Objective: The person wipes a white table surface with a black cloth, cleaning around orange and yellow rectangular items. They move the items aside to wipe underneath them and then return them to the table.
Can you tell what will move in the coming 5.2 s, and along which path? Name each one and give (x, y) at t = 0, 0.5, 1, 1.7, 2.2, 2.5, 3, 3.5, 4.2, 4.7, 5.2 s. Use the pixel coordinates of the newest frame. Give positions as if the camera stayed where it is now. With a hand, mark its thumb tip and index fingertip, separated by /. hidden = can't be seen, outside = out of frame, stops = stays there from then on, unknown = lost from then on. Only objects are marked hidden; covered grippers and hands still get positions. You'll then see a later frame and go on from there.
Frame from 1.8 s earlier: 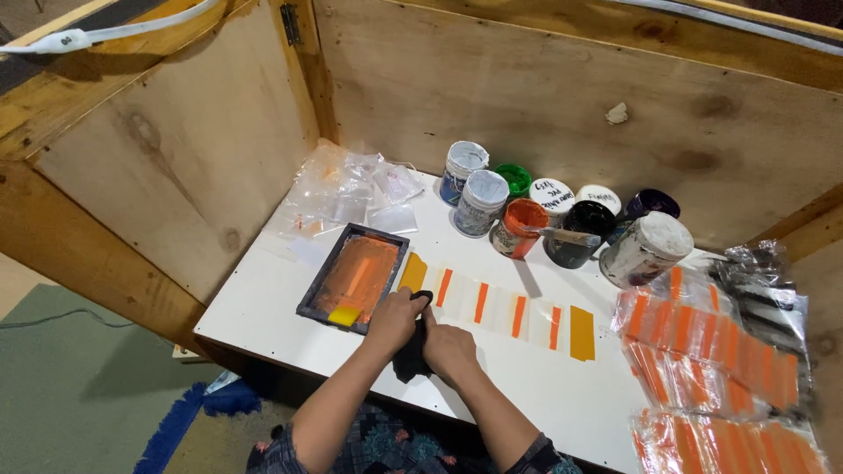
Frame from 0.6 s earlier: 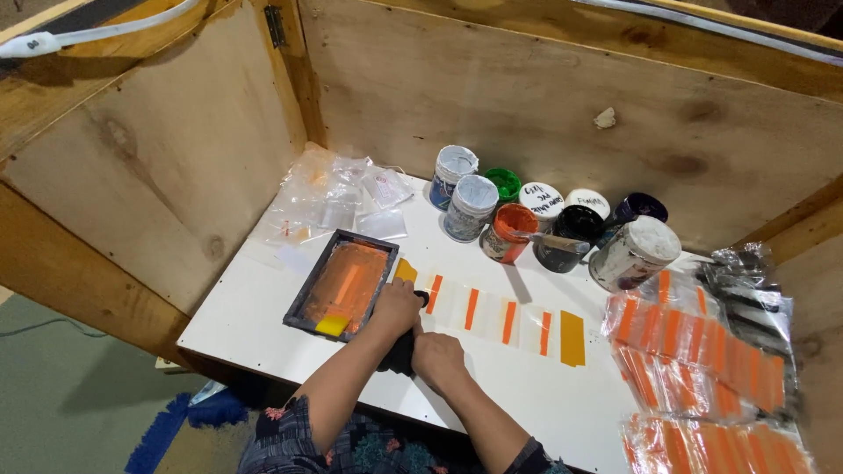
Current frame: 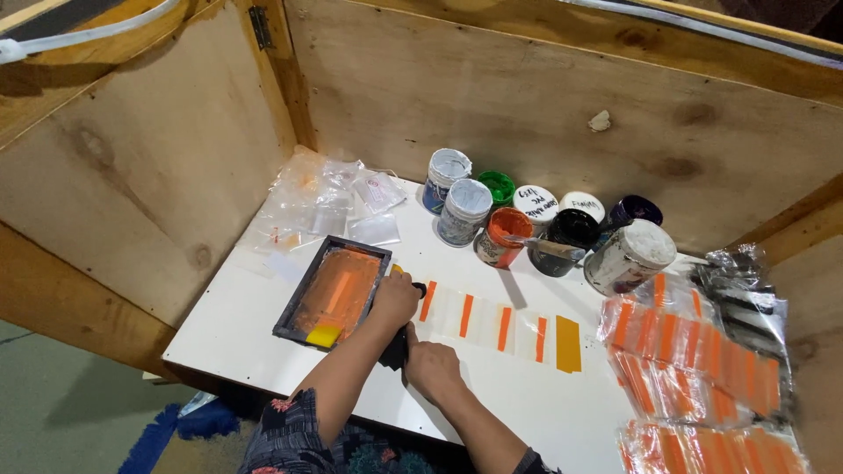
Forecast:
left hand: (410, 296)/(408, 297) (413, 282)/(414, 281) (402, 306)/(406, 304) (400, 295)/(407, 292) (402, 291)/(409, 293) (407, 290)/(407, 297) (408, 295)/(414, 302) (411, 296)/(411, 301) (406, 270)/(407, 271) (403, 304)/(406, 308) (408, 348)/(416, 330)
right hand: (415, 361)/(411, 324) (414, 356)/(413, 323) (412, 355)/(407, 325) (414, 358)/(412, 316) (413, 356)/(414, 313) (413, 353)/(412, 318) (410, 359)/(414, 327) (410, 361)/(414, 329) (420, 363)/(414, 322) (417, 358)/(405, 332) (411, 358)/(413, 351)

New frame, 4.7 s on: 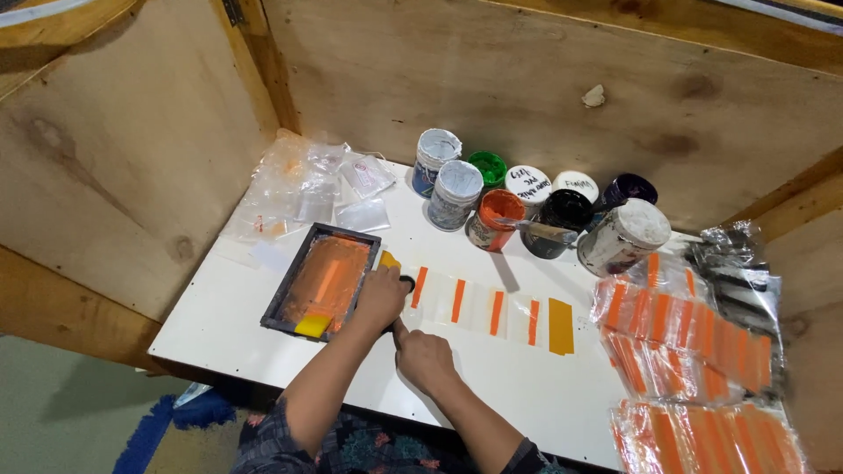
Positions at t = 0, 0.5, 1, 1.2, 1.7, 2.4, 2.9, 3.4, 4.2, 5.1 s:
black cloth: (394, 320) (382, 324) (379, 342) (389, 345) (437, 343) (434, 344) (438, 342) (439, 341) (447, 356) (448, 358)
left hand: (393, 291)/(397, 295) (398, 337)/(406, 318) (447, 342)/(447, 315) (458, 352)/(460, 328) (450, 365)/(432, 322) (450, 369)/(434, 324) (447, 366)/(431, 322) (445, 365)/(432, 325) (465, 376)/(450, 325) (463, 375)/(445, 329)
right hand: (408, 346)/(396, 320) (401, 347)/(403, 340) (451, 331)/(447, 316) (453, 330)/(448, 326) (443, 306)/(445, 285) (435, 312)/(430, 301) (444, 295)/(435, 282) (447, 300)/(443, 278) (451, 333)/(443, 321) (451, 338)/(439, 337)

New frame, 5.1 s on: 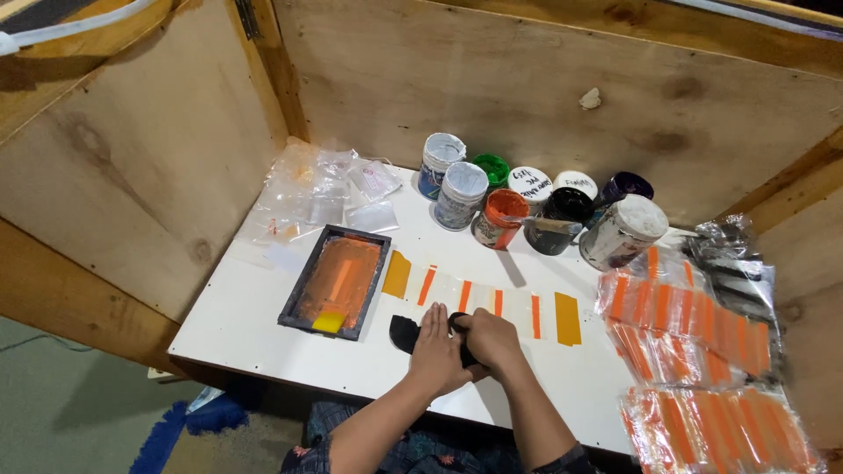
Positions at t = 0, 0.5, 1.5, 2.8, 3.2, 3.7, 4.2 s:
black cloth: (465, 352) (478, 352) (443, 350) (495, 357) (487, 359) (488, 353) (484, 335)
clear plastic sheet with orange stripes: (479, 300) (479, 300) (475, 304) (462, 294) stops
left hand: (480, 367)/(460, 325) (488, 366)/(473, 320) (402, 257)/(404, 254) (499, 356)/(492, 317) (488, 357)/(479, 316) (485, 355)/(476, 325) (484, 344)/(482, 332)
right hand: (468, 332)/(455, 332) (506, 328)/(497, 313) (477, 373)/(466, 353) (510, 335)/(511, 306) (473, 328)/(469, 324) (476, 327)/(474, 314) (483, 291)/(486, 270)

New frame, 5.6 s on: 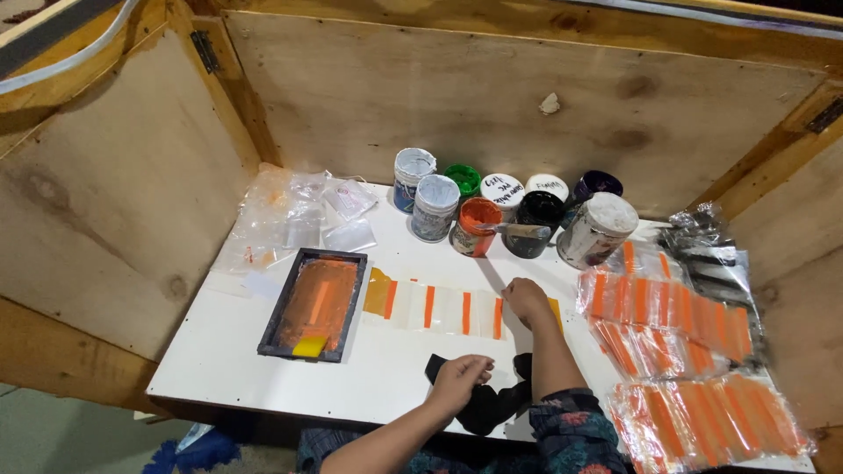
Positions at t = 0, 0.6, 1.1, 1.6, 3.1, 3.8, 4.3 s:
clear plastic sheet with orange stripes: (447, 309) (469, 295) (508, 307) (519, 307) (679, 303) (673, 303) (655, 309)
left hand: (483, 358)/(495, 362) (387, 305)/(420, 300) (431, 274)/(423, 267) (454, 277)/(450, 279) (593, 296)/(591, 295) (579, 303)/(578, 305) (582, 305)/(578, 305)
right hand: (504, 289)/(508, 295) (545, 290)/(544, 295) (580, 328)/(580, 338) (591, 340)/(592, 345) (742, 297)/(744, 307) (731, 301)/(734, 307) (732, 308)/(732, 308)

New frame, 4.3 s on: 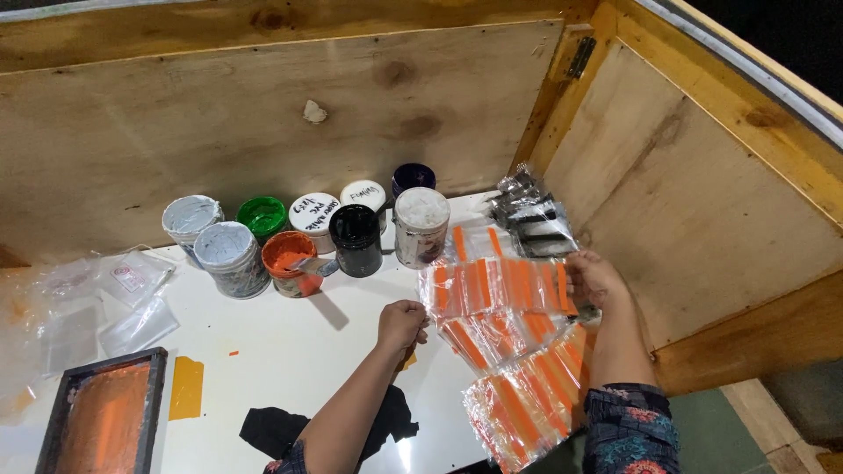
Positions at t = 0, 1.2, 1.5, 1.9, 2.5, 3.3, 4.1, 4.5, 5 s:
black cloth: (327, 427) (299, 419) (262, 365) (258, 321) (310, 406) (351, 341) (367, 305) (389, 350) (307, 404)
clear plastic sheet with orange stripes: (499, 286) (471, 293) stops
left hand: (424, 313)/(424, 311) (307, 442)/(283, 407) (274, 380)/(241, 355) (266, 334)/(243, 313) (327, 442)/(311, 403) (355, 372)/(344, 339) (368, 335)/(360, 307) (385, 389)/(382, 353) (317, 445)/(300, 402)
right hand: (567, 258)/(568, 256) (322, 467)/(312, 426) (279, 391)/(276, 361) (276, 343)/(271, 321) (328, 448)/(314, 411) (367, 365)/(359, 341) (380, 326)/(378, 303) (401, 375)/(400, 349) (328, 428)/(315, 396)

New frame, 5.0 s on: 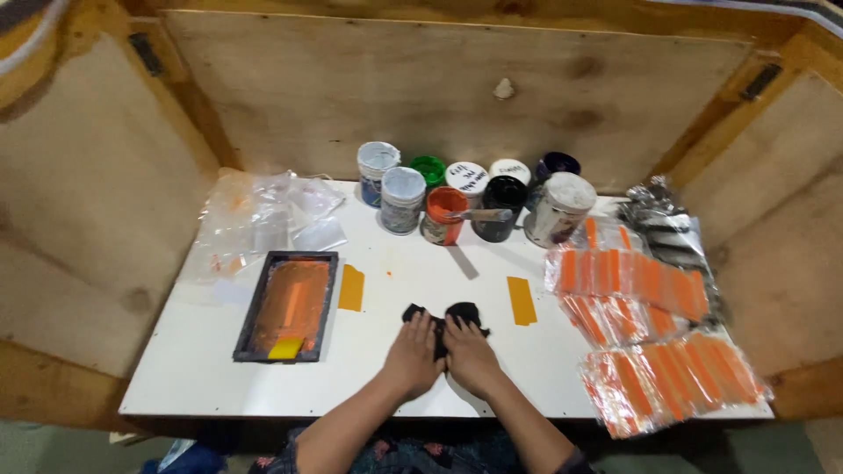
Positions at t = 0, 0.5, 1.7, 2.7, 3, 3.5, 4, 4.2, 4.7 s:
black cloth: (441, 325) (399, 270) (384, 275) (395, 271) (396, 264) (390, 256) (387, 252) (386, 256) (388, 280)
left hand: (449, 358)/(435, 323) (400, 292)/(391, 269) (391, 298)/(370, 275) (397, 308)/(386, 256) (394, 300)/(389, 246) (391, 280)/(387, 240) (393, 284)/(384, 237) (390, 291)/(377, 240) (406, 310)/(376, 274)
right hand: (449, 353)/(441, 325) (412, 289)/(399, 270) (398, 292)/(388, 273) (402, 297)/(395, 278) (405, 290)/(397, 272) (401, 286)/(393, 252) (398, 277)/(388, 252) (399, 277)/(384, 248) (407, 298)/(383, 271)

